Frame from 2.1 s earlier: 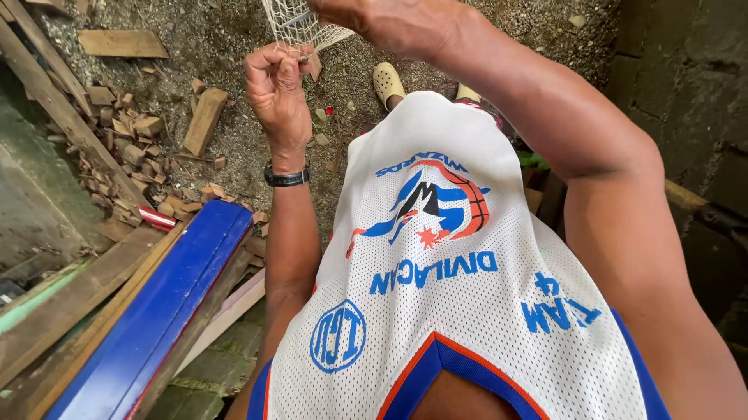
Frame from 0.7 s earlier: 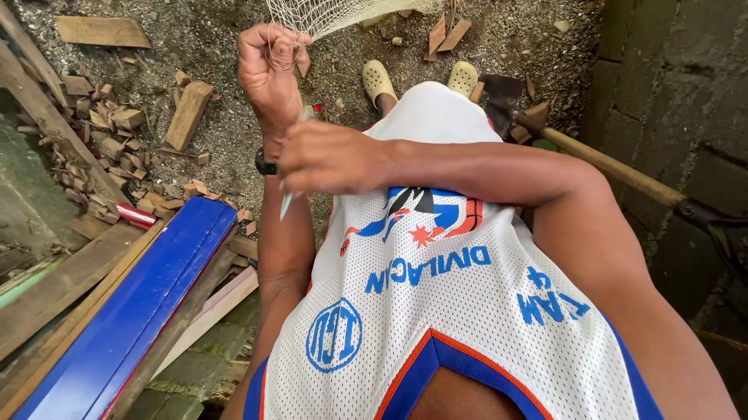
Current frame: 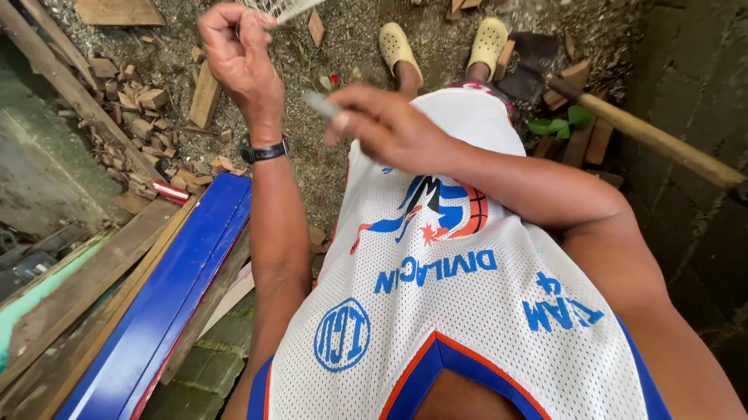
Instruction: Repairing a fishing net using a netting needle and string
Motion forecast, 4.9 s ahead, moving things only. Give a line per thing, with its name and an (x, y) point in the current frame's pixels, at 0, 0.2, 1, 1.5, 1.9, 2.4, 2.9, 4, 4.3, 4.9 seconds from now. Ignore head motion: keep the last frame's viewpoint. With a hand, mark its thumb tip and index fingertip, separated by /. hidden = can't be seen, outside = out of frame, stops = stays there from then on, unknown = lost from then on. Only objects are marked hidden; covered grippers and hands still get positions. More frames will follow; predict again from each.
gray netting needle: (330, 110) (285, 226) (209, 278) (251, 227) (336, 60) (323, 27) (330, 21) outside (371, 31) (393, 78)
white fishing net: (285, 7) (289, 4) (317, 5) outside (338, 9) (319, 2) (322, 1) (319, 2) (322, 2) (303, 6)
left hand: (243, 17)/(245, 18) (250, 12)/(249, 13) (286, 28)/(281, 23) (305, 30)/(320, 32) (277, 28)/(293, 34) (275, 28)/(296, 39) (276, 23)/(298, 31) (283, 25)/(302, 23) (282, 26)/(297, 16) (254, 7)/(261, 5)
right hand: (332, 125)/(321, 127) (294, 235)/(289, 234) (234, 268)/(234, 262) (274, 220)/(268, 216) (348, 74)/(335, 55) (337, 34)/(330, 17) (345, 29)/(340, 11) outside outside (383, 86)/(383, 81)

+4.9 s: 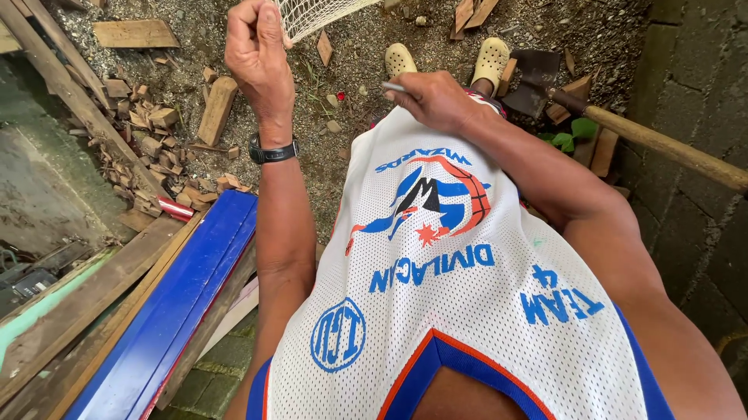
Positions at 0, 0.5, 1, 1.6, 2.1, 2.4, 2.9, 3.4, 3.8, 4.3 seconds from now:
gray netting needle: (400, 87) (433, 56) (433, 68) (509, 52) (511, 70) (510, 46) (233, 248) (159, 283) (172, 278) (177, 281)
white fishing net: (313, 14) (307, 10) (301, 6) (303, 9) (311, 9) (312, 0) outside outside outside outside
left hand: (265, 14)/(273, 13) (252, 14)/(265, 16) (245, 11)/(257, 15) (250, 19)/(259, 20) (266, 29)/(265, 18) (260, 14)/(262, 11) (258, 13)/(242, 11) (256, 20)/(249, 16) (267, 25)/(271, 14) (283, 28)/(285, 21)
right hand: (389, 95)/(390, 90) (410, 61)/(417, 74) (413, 72)/(421, 84) outside/(546, 3) outside/(568, 3) (477, 73)/(452, 73) (241, 264)/(216, 254) (187, 293)/(140, 253) (192, 292)/(148, 250) (197, 293)/(149, 253)

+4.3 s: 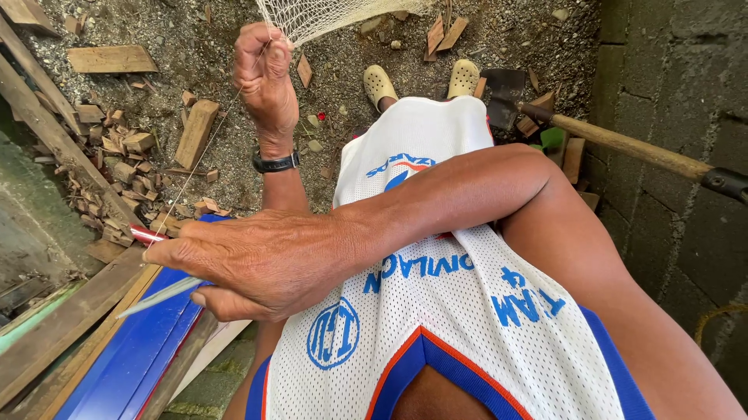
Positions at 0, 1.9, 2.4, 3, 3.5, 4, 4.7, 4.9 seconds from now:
gray netting needle: (178, 288) hidden (339, 102) (352, 76) (332, 24) stops
white fishing net: (316, 15) (337, 13) (343, 12) (339, 14) (318, 12) stops
left hand: (279, 47)/(282, 41) (302, 32)/(309, 30) (298, 35)/(304, 32) (294, 38)/(305, 40) (293, 42)/(301, 45) (296, 43)/(306, 46) stops
right hand: (199, 300)/(149, 259) outside (349, 97)/(343, 86) (374, 75)/(348, 61) (358, 25)/(342, 8) stops

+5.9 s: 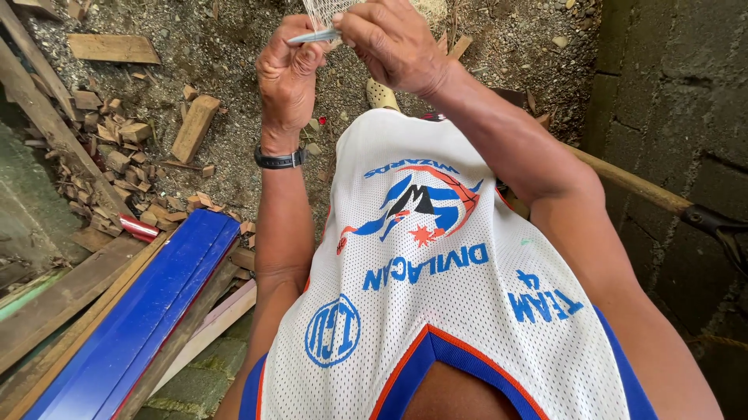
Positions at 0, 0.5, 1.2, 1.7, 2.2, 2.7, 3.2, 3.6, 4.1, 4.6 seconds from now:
gray netting needle: (325, 35) (317, 28) (538, 79) (423, 126) (395, 133) (391, 149) (384, 175) (324, 240) (275, 284) (270, 282)
white fishing net: (330, 12) (415, 3) outside (348, 4) outside (326, 4) outside (344, 6) (350, 23) (352, 17)
left hand: (315, 47)/(320, 46) (348, 35)/(352, 29) (353, 8)/(354, 11) (329, 19)/(331, 24) (339, 18)/(338, 17) outside/(301, 19) outside (309, 26)/(311, 20) (332, 58)/(328, 48) (313, 46)/(298, 42)
right hand: (349, 37)/(337, 18) (333, 53)/(324, 5) (527, 97)/(521, 89) (425, 134)/(440, 139) (396, 141)/(398, 142) (388, 155)/(380, 146) (392, 181)/(394, 173) (341, 242)/(347, 229) (291, 281)/(288, 264) (300, 278)/(287, 260)

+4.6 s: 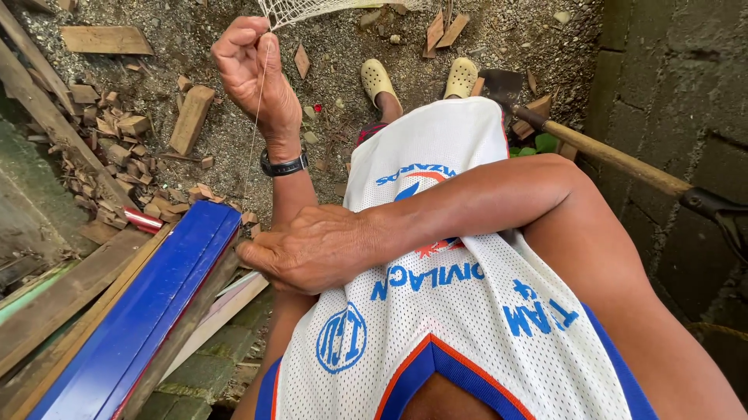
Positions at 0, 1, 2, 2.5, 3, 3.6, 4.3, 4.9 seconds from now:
gray netting needle: (233, 276) (216, 272) (207, 245) (229, 235) (348, 48) (343, 38) (288, 39) (389, 71)
white fishing net: (306, 8) outside (331, 10) (335, 11) (331, 13) (330, 15) (318, 8) (328, 9)
left hand: (269, 39)/(252, 36) (282, 25)/(274, 17) (312, 45)/(309, 37) (292, 36)/(312, 40) (287, 30)/(308, 33) (287, 33)/(309, 33) (301, 38)/(312, 32) (282, 23)/(302, 15)
right hand: (266, 271)/(253, 254) (243, 275)/(210, 246) (229, 251)/(210, 231) (251, 240)/(251, 225) (360, 57)/(356, 38) (354, 43)/(354, 28) (307, 37)/(297, 29) (381, 90)/(380, 89)

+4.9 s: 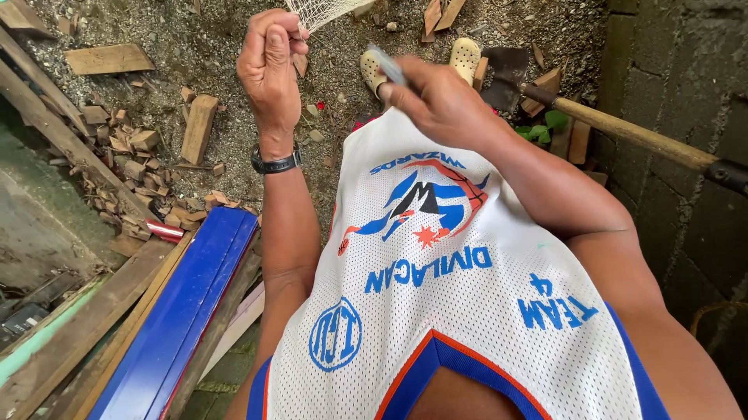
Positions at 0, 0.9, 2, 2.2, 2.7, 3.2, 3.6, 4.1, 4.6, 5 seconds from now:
gray netting needle: (390, 68) (437, 98) (303, 81) (335, 26) (318, 32) (299, 38) (310, 56) (410, 92) (440, 103) (416, 29)
left hand: (277, 31)/(296, 20) (300, 45)/(281, 28) (269, 38)/(287, 38) (270, 35)/(285, 34) (274, 37)/(294, 28) (290, 39)/(305, 24) (292, 35)/(307, 12) (277, 38)/(288, 17) (284, 40)/(279, 23) (286, 27)/(285, 18)
right hand: (383, 88)/(382, 86) (409, 144)/(397, 142) (323, 87)/(299, 70) (348, 28)/(342, 12) (335, 35)/(328, 23) (329, 60)/(312, 19) (310, 63)/(298, 50) (401, 115)/(400, 116) (417, 135)/(406, 138) (367, 68)/(356, 69)

